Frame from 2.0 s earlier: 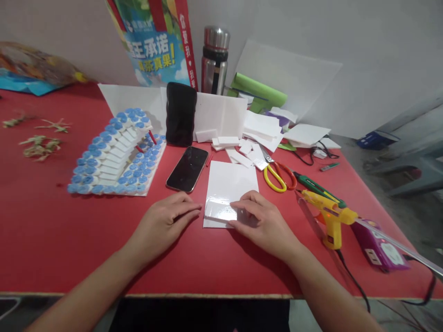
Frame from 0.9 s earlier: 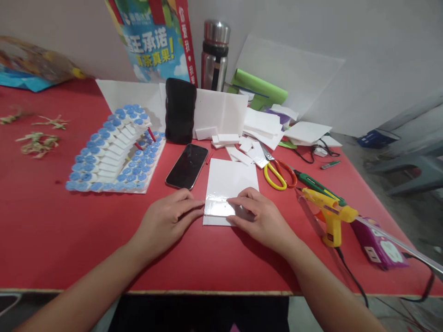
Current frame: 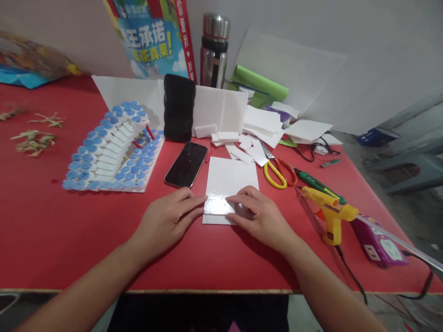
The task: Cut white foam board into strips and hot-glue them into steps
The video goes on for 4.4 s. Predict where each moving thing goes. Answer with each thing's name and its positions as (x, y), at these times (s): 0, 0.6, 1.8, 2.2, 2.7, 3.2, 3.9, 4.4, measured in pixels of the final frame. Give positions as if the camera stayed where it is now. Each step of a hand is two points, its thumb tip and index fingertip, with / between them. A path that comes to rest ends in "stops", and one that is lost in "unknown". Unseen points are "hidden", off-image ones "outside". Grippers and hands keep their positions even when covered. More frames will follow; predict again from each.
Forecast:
left hand: (201, 207)/(208, 199) (201, 206)/(209, 199) (201, 208)/(212, 206) (201, 208)/(212, 205) (186, 203)/(205, 196) (206, 227)/(216, 208) (214, 252)/(229, 204) (214, 235)/(229, 203)
right hand: (229, 214)/(225, 203) (229, 213)/(226, 203) (233, 213)/(229, 204) (232, 212)/(229, 204) (238, 216)/(225, 206) (229, 223)/(217, 212) (224, 243)/(221, 190) (221, 244)/(218, 196)

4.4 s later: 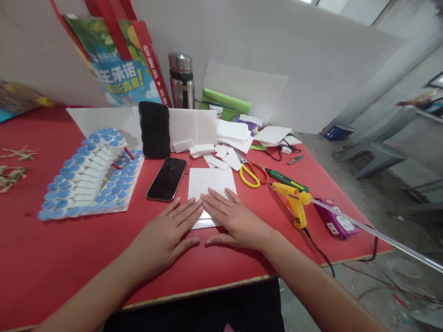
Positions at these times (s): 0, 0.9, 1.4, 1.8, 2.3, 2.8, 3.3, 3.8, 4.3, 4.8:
scissors with yellow and red handles: (250, 171) (238, 168) (237, 168) (235, 168) (247, 159) (235, 135) (241, 135) stops
yellow hot glue gun: (293, 198) (293, 198) (293, 198) (293, 198) (293, 198) (293, 198) (293, 198) (293, 198) (289, 195) (275, 151)
left hand: (199, 240)/(208, 208) (212, 210)/(217, 200) (218, 232)/(220, 209) (218, 231)/(220, 209) (217, 231)/(220, 211) (217, 230)/(219, 211) (216, 224)/(218, 210) (207, 183)/(206, 181) (233, 167)/(220, 160) (216, 159)/(217, 157)
right hand: (204, 247)/(199, 204) (248, 176)/(248, 171) (244, 176)/(245, 173) (240, 178)/(241, 174) (254, 172)/(254, 170) (241, 146)/(238, 135) (241, 167)/(241, 172) (295, 212)/(301, 209) (282, 198)/(289, 212) (265, 156)/(257, 165)

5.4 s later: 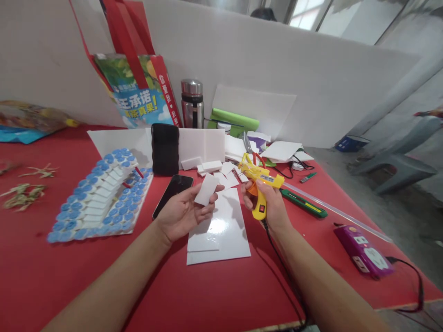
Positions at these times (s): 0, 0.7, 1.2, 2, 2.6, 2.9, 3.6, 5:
white foam board strip: (206, 190) (210, 194) (211, 193) (227, 202) (227, 197) stops
yellow hot glue gun: (260, 178) (262, 173) (259, 174) (253, 183) stops
left hand: (204, 184)/(219, 188) (212, 199)/(213, 185) (215, 198)/(215, 187) (230, 212)/(227, 192) (228, 211)/(224, 189) (227, 209)/(226, 191) (221, 204)/(223, 190) (224, 205)/(222, 193)
right hand: (256, 180)/(248, 187) (262, 177)/(254, 186) (257, 179)/(250, 188) (236, 192)/(239, 195) (238, 189)/(243, 193) (238, 189)/(242, 192) (237, 190)/(241, 192) (235, 192)/(239, 196)

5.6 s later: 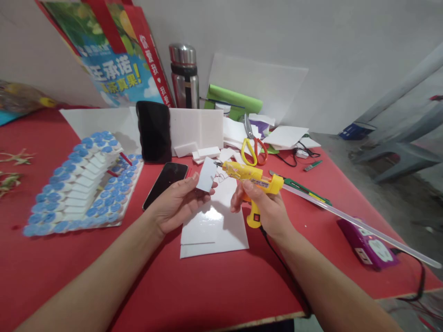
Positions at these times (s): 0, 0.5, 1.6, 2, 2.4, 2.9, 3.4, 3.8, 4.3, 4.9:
white foam board strip: (207, 175) (211, 180) (207, 176) (204, 174) (201, 171) (197, 168) (208, 179) stops
yellow hot glue gun: (254, 179) (253, 178) (242, 186) (239, 188) (236, 192) (230, 198) (252, 183) (253, 183) (252, 184) (246, 187)
left hand: (202, 174)/(211, 179) (209, 180)/(216, 184) (206, 179)/(210, 179) (205, 178)/(209, 175) (202, 176)/(202, 175) (195, 172)/(199, 173) (205, 183)/(212, 181) (207, 186)/(214, 183) (207, 186)/(214, 183) (205, 182)/(211, 177)
right hand: (243, 181)/(238, 202) (241, 180)/(239, 204) (232, 187)/(237, 217) (227, 192)/(237, 220) (224, 197)/(237, 226) (220, 207)/(231, 231) (241, 187)/(238, 207) (242, 186)/(243, 213) (240, 186)/(243, 214) (237, 190)/(242, 217)

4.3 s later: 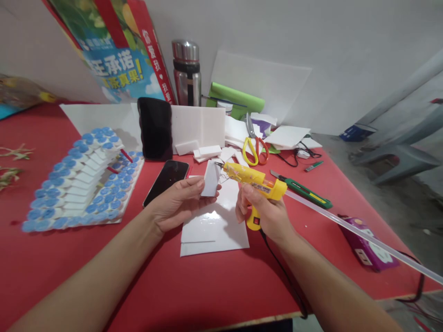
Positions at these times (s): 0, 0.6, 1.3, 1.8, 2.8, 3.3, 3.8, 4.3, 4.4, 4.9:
white foam board strip: (210, 178) (209, 176) (204, 171) (201, 169) (195, 162) (197, 165) (215, 196) (208, 216) (207, 216) (205, 220)
yellow hot glue gun: (257, 182) (251, 184) (244, 191) (240, 194) (250, 190) (284, 187) (286, 191) stops
left hand: (208, 184)/(215, 181) (206, 180)/(213, 175) (201, 176)/(208, 174) (200, 175)/(205, 170) (190, 165)/(195, 164) (193, 171)/(200, 168) (216, 206)/(213, 193) (204, 225)/(208, 211) (201, 225)/(207, 213) (202, 230)/(208, 218)
right hand: (243, 185)/(245, 213) (239, 189)/(243, 216) (231, 197)/(240, 225) (225, 202)/(236, 228) (233, 197)/(231, 212) (274, 186)/(270, 183) (290, 215)/(296, 202) (216, 227)/(212, 204) (217, 224)/(212, 210) (217, 226)/(213, 214)

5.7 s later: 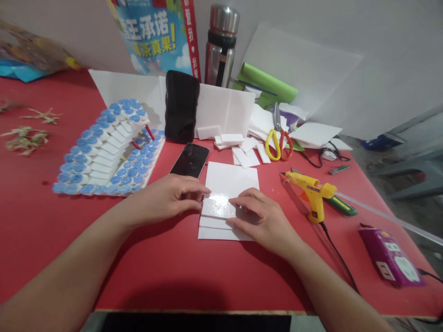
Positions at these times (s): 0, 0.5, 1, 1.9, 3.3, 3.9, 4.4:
left hand: (206, 204)/(214, 197) (206, 204)/(212, 203) (206, 204)/(210, 205) (208, 210)/(211, 205) (209, 211)/(209, 208) (204, 192)/(212, 186) (207, 203)/(216, 204)
right hand: (229, 219)/(229, 204) (229, 218)/(228, 204) (230, 218)/(228, 205) (229, 218)/(228, 205) (233, 212)/(228, 206) (245, 222)/(220, 220) (241, 221)/(219, 219)

